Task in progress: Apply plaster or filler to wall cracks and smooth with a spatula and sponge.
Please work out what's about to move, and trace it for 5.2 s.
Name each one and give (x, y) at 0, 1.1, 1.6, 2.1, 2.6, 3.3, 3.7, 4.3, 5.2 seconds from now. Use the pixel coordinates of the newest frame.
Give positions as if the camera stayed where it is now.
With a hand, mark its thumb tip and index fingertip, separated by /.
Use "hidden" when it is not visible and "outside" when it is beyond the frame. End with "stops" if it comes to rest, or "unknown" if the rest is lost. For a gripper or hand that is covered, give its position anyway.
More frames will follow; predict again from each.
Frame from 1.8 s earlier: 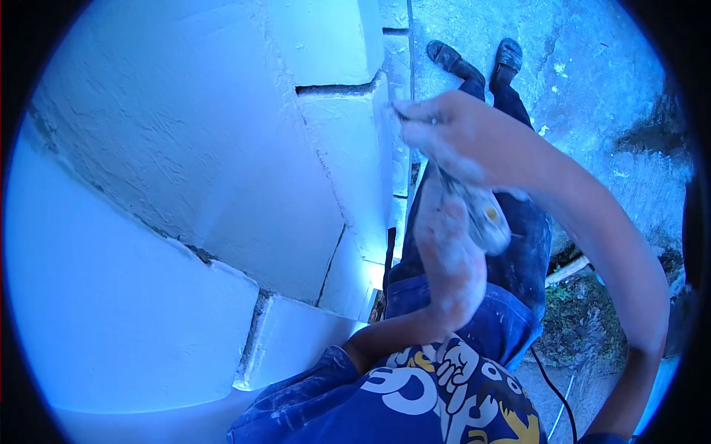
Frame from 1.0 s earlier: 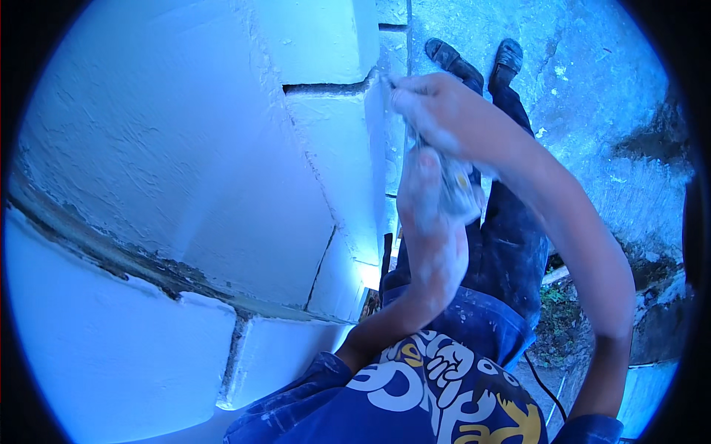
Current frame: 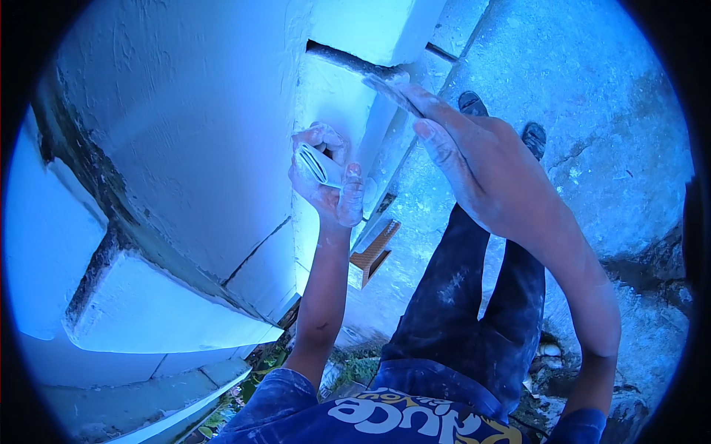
metal putty knife: (420, 111) (417, 110) (420, 108) (437, 91) (417, 118) (416, 120) (410, 111) (467, 113) (415, 94)
folded white sandpaper: (320, 165) (348, 184) (378, 177) hidden hidden (360, 175) (343, 164) (374, 159) (362, 158)
left hand: (361, 165)/(320, 135) (385, 175)/(340, 101) (413, 185)/(365, 93) unknown
right hand: (425, 140)/(406, 93) (439, 140)/(418, 94) (446, 139)/(419, 93) (456, 129)/(432, 84) (431, 147)/(414, 100) (445, 154)/(406, 93) (463, 142)/(447, 99) (465, 145)/(462, 93) (462, 130)/(424, 79)

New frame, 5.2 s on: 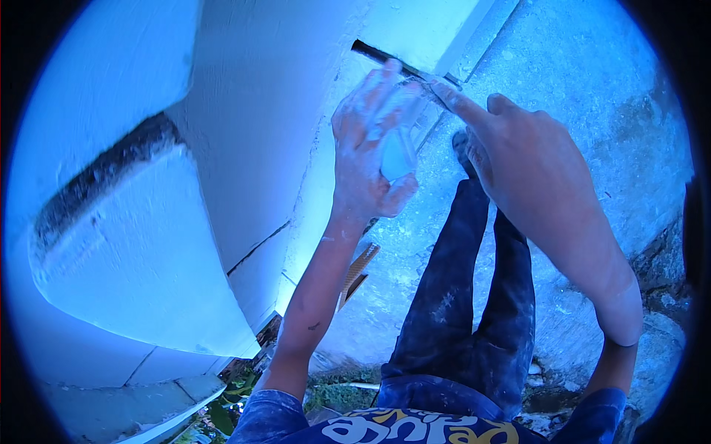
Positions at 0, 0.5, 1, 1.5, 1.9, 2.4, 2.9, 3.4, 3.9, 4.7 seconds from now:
metal putty knife: (447, 105) (494, 124) (469, 98) (427, 70) (440, 79) (451, 114) (453, 111) (459, 125) (448, 133) (448, 150)
folded white sandpaper: (397, 155) (414, 138) (340, 127) (349, 119) (344, 119) (340, 122) (340, 120) (342, 125) (343, 126) (351, 150)
left hand: (427, 166)/(409, 89) (433, 156)/(418, 90) (370, 138)/(349, 80) (380, 136)/(360, 82) (378, 134)/(361, 80) (375, 134)/(356, 78) (374, 136)/(356, 80) (380, 139)/(359, 79) (381, 140)/(358, 82) (382, 155)/(359, 99)
right hand: (483, 140)/(456, 94) (508, 164)/(510, 115) (485, 121)/(503, 82) (460, 87)/(478, 49) (464, 104)/(454, 88) (470, 137)/(461, 113) (470, 138)/(459, 114) (467, 144)/(462, 123) (455, 156)/(446, 137) (447, 176)/(446, 152)

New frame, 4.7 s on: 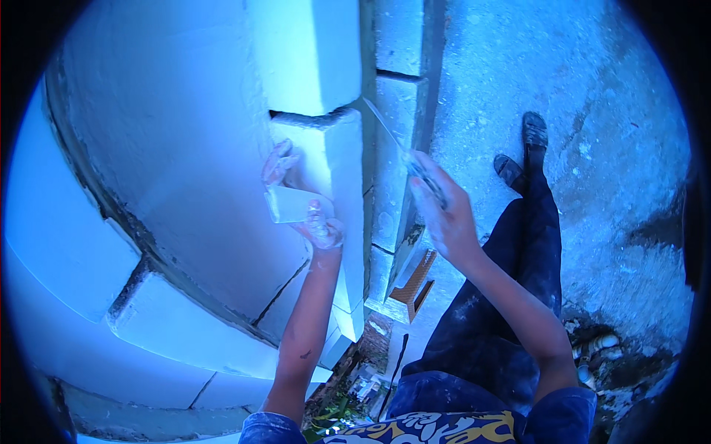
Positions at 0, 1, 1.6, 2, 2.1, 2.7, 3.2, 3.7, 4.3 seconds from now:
metal putty knife: (408, 159) (371, 203) (350, 185) (337, 164) (347, 168) (352, 164) (343, 134) (366, 127) (338, 155)
folded white sandpaper: (295, 205) (289, 188) (369, 198) (382, 132) (384, 146) (358, 139) (343, 106) (354, 108) (335, 131)
left hand: (320, 201)/(292, 158) (302, 189)/(284, 152) (368, 185)/(336, 162) (390, 155)/(340, 126) (394, 163)/(342, 136) (360, 161)/(344, 142) (359, 140)/(348, 121) (353, 140)/(337, 116) (357, 167)/(345, 148)
right hand: (414, 186)/(409, 161) (413, 237)/(377, 192) (381, 211)/(360, 170) (370, 191)/(356, 149) (377, 195)/(365, 153) (362, 183)/(348, 144) (361, 159)/(342, 121) (369, 152)/(365, 110) (356, 178)/(337, 145)

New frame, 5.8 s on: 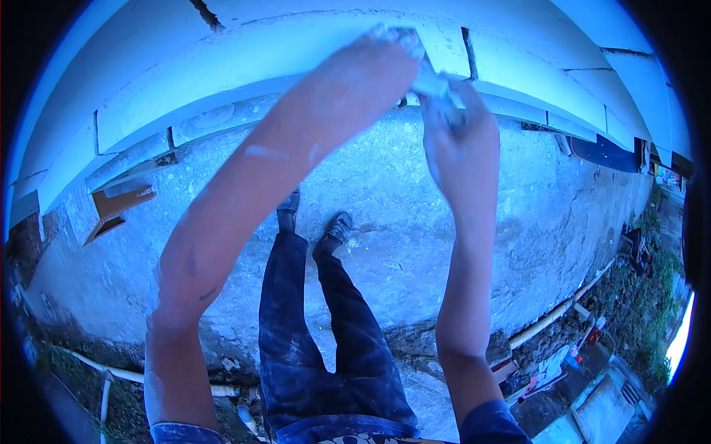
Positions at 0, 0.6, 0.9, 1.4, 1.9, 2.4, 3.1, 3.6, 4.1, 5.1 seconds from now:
metal putty knife: (438, 94) (414, 78) (418, 110) (405, 73) (382, 107) (354, 124) (310, 122) (299, 107) (262, 78) (232, 110)
folded white sandpaper: (428, 83) (396, 74) (406, 108) (394, 60) (379, 113) (357, 134) (326, 139) (298, 120) (273, 82) (249, 115)
left hand: (393, 89)/(407, 80) (366, 80)/(384, 62) (368, 94)/(390, 70) (362, 75)/(369, 62) (339, 101)/(353, 80) (317, 111)/(341, 84) (289, 122)/(306, 92) (255, 113)/(269, 84) (234, 108)/(252, 84) (212, 122)/(221, 92)
right hand: (433, 115)/(443, 94) (410, 106)/(423, 85) (415, 123)/(426, 100) (395, 96)/(409, 76) (375, 126)/(388, 101) (351, 143)/(370, 115) (311, 151)/(329, 118) (287, 129)/(308, 101) (255, 117)/(278, 87) (221, 134)/(244, 101)

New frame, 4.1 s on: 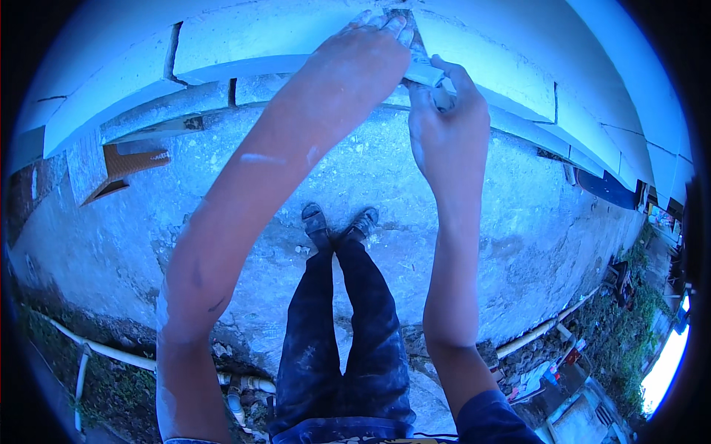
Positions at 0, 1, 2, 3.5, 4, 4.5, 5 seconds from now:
metal putty knife: (429, 69) (399, 85) (359, 111) (428, 116) (428, 138) (438, 96) (461, 114)
folded white sandpaper: (423, 74) (394, 95) (366, 134) (412, 127) (415, 158) (412, 98) (434, 126)
left hand: (376, 82)/(393, 66) (346, 87)/(363, 60) (325, 110)/(330, 92) (377, 120)/(408, 80) (389, 130)/(413, 95) (385, 95)/(426, 69) (420, 108)/(463, 85)
right hand: (417, 101)/(433, 82) (387, 104)/(405, 81) (360, 130)/(372, 101) (418, 156)/(441, 124) (419, 168)/(443, 135) (413, 134)/(445, 110) (436, 154)/(473, 125)

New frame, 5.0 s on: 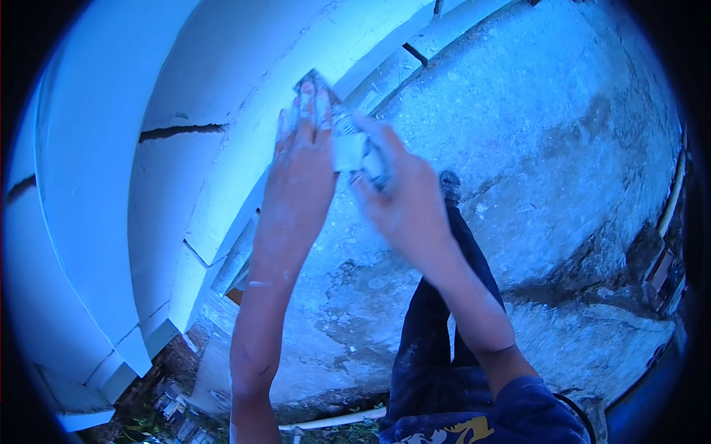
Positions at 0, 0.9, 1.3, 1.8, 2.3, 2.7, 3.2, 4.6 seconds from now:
metal putty knife: (345, 127) (397, 102) (365, 138) (348, 130) (429, 56) (349, 159) (430, 229) (501, 200)
folded white sandpaper: (349, 152) (231, 167) (235, 166) (236, 164) (248, 165) (236, 168) (381, 73) (370, 49)
left hand: (327, 152)/(325, 99) (254, 136)/(247, 111) (250, 137)/(246, 114) (256, 137)/(251, 111) (261, 140)/(253, 110) (257, 151)/(251, 125) (391, 62)/(372, 18) (403, 15)/outside
right hand: (364, 177)/(366, 118) (399, 145)/(405, 108) (384, 163)/(382, 123) (369, 156)/(372, 120) (404, 101)/(409, 71) (354, 200)/(360, 156) (421, 250)/(438, 231) (503, 221)/(508, 206)

